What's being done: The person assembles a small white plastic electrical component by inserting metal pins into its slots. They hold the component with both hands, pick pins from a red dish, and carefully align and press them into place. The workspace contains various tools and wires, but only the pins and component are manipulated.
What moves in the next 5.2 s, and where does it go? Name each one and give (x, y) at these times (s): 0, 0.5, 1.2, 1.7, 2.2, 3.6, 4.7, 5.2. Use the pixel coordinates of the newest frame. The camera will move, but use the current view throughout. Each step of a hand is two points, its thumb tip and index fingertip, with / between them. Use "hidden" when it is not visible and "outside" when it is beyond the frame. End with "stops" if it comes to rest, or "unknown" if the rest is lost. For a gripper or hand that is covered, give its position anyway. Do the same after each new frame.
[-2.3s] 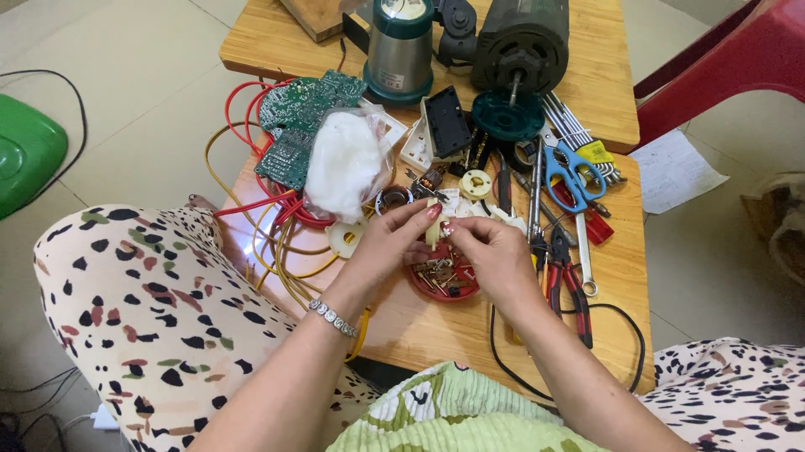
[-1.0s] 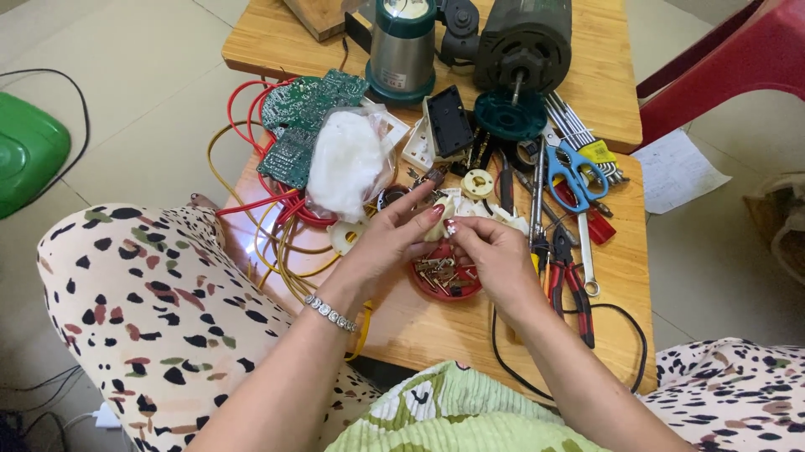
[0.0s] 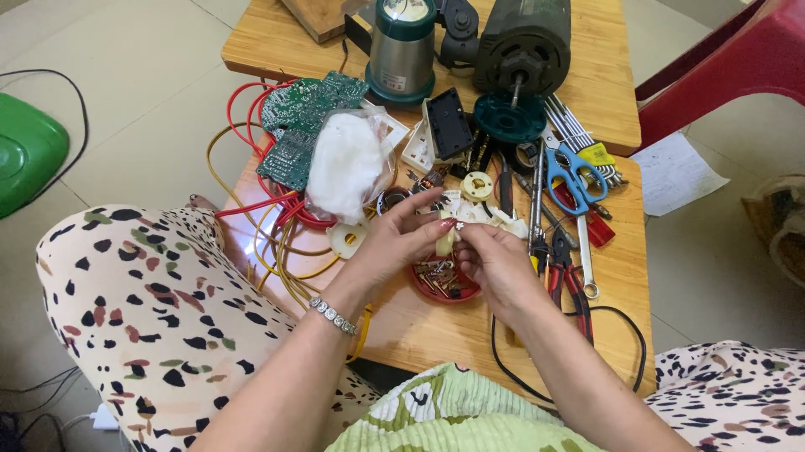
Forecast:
left hand: (450, 223)/(439, 189) (450, 226)/(439, 196) (441, 215)/(434, 201) (449, 223)/(442, 202) (444, 222)/(441, 212) (446, 214)/(438, 190) (452, 231)/(445, 201) (439, 213)/(433, 217)

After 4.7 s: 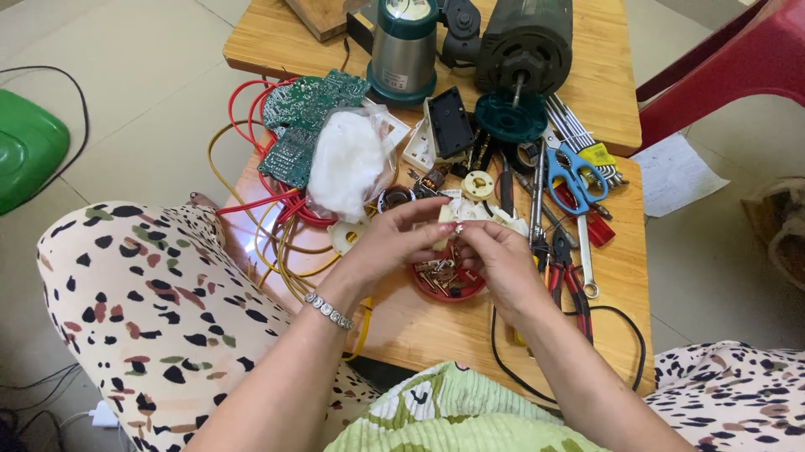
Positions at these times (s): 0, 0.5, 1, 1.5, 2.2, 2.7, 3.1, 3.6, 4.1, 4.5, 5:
left hand: (452, 229)/(446, 200) (439, 211)/(433, 216) (438, 204)/(440, 202) (452, 230)/(444, 200) (449, 224)/(441, 191) (457, 245)/(446, 196) (460, 237)/(447, 199) (453, 230)/(437, 192) (453, 233)/(436, 193) (457, 234)/(443, 197) (460, 233)/(444, 195)

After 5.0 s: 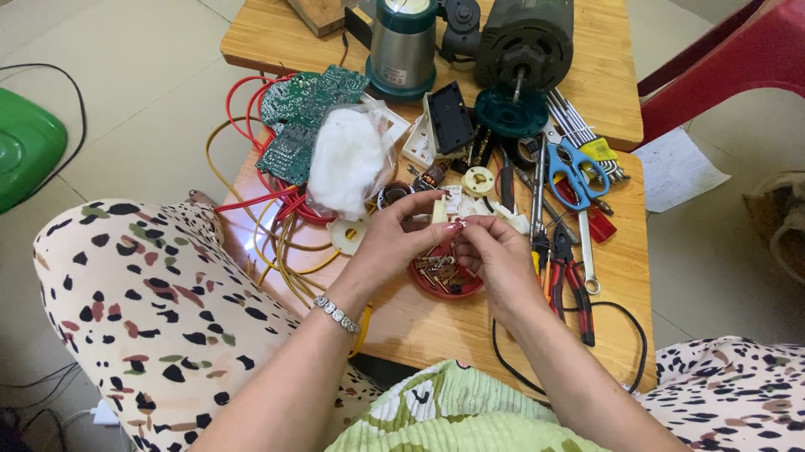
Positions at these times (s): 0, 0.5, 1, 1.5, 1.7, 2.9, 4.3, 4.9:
left hand: (461, 231)/(444, 193) (458, 228)/(439, 192) (454, 227)/(439, 191) (459, 229)/(443, 194) (458, 229)/(442, 195) (450, 213)/(442, 196) (453, 218)/(444, 201) (447, 208)/(441, 205)
right hand: (463, 228)/(462, 224) (453, 231)/(446, 221) (461, 228)/(448, 221) (454, 232)/(448, 227) (453, 230)/(446, 225) (458, 229)/(452, 224) (464, 229)/(456, 224) (457, 226)/(449, 224)

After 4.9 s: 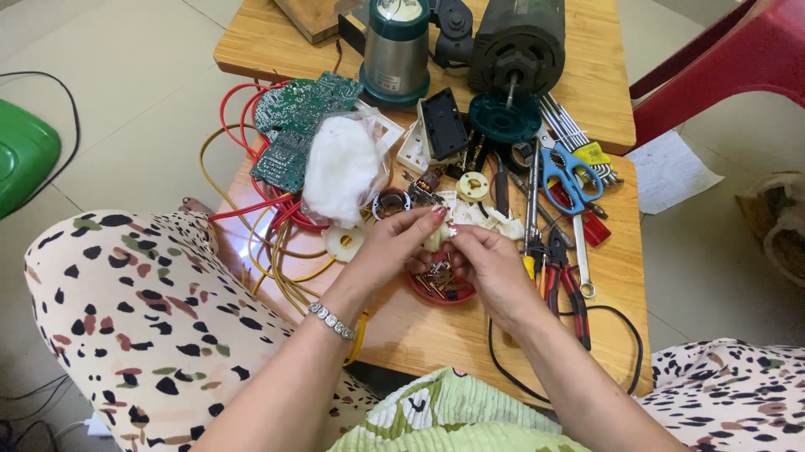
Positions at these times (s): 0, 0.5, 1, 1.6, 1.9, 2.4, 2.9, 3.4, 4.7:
left hand: (441, 213)/(435, 210) (453, 233)/(450, 200) (463, 255)/(454, 198) (462, 255)/(451, 202) (440, 216)/(440, 212) (446, 220)/(439, 212) (437, 209)/(439, 202) (447, 224)/(446, 203) (442, 213)/(444, 198)
right hand: (451, 231)/(443, 230) (460, 232)/(457, 234) (467, 234)/(459, 232) (464, 235)/(457, 236) stops

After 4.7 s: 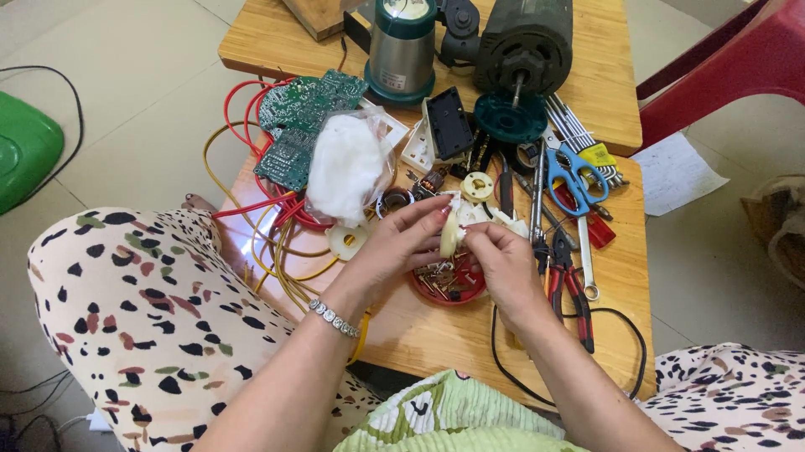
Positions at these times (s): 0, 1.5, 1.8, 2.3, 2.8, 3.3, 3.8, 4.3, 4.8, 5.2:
cream round plastic component: (450, 232) (440, 217) (441, 221) (447, 218) (451, 220) stops
left hand: (447, 212)/(448, 197) (426, 190)/(446, 210) (429, 198)/(443, 207) (447, 206)/(446, 191) (449, 208)/(448, 193) (449, 210)/(448, 200) (462, 232)/(452, 194) (465, 241)/(457, 199) (465, 246)/(455, 196) (460, 237)/(452, 195)
right hand: (467, 238)/(456, 237) (460, 217)/(457, 205) (457, 221)/(456, 206) (468, 221)/(461, 210) (475, 224)/(470, 214) (466, 222)/(464, 208) (470, 234)/(467, 225) (467, 237)/(465, 230) (463, 235)/(461, 235) (468, 231)/(466, 228)

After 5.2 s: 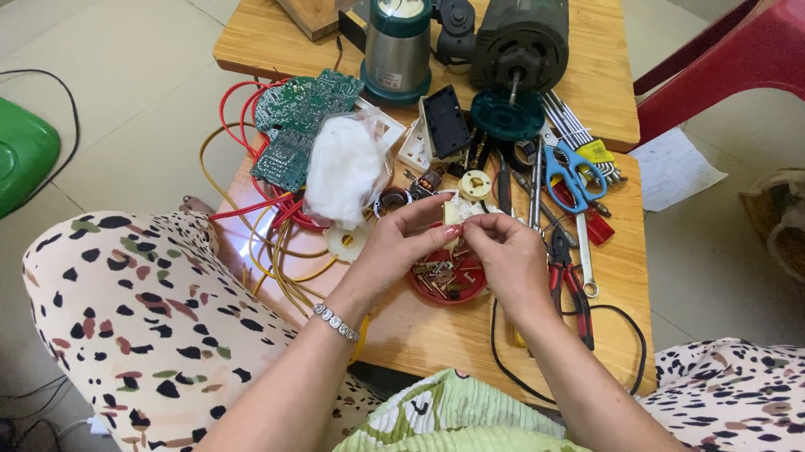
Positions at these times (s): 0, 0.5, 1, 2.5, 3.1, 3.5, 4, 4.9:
cream round plastic component: (452, 221) (444, 229) (448, 219) (433, 230) (431, 230) (440, 222) stops
left hand: (457, 237)/(449, 194) (437, 207)/(439, 205) (463, 238)/(445, 205) (424, 196)/(435, 221) (423, 196)/(436, 221) (448, 215)/(442, 190) (446, 215)/(434, 185) (446, 218)/(441, 190)
right hand: (466, 231)/(463, 228) (462, 228)/(457, 221) (463, 227)/(461, 216) (452, 233)/(449, 224) (450, 230)/(447, 223) (458, 234)/(453, 224) (451, 234)/(448, 230) (461, 230)/(459, 225)

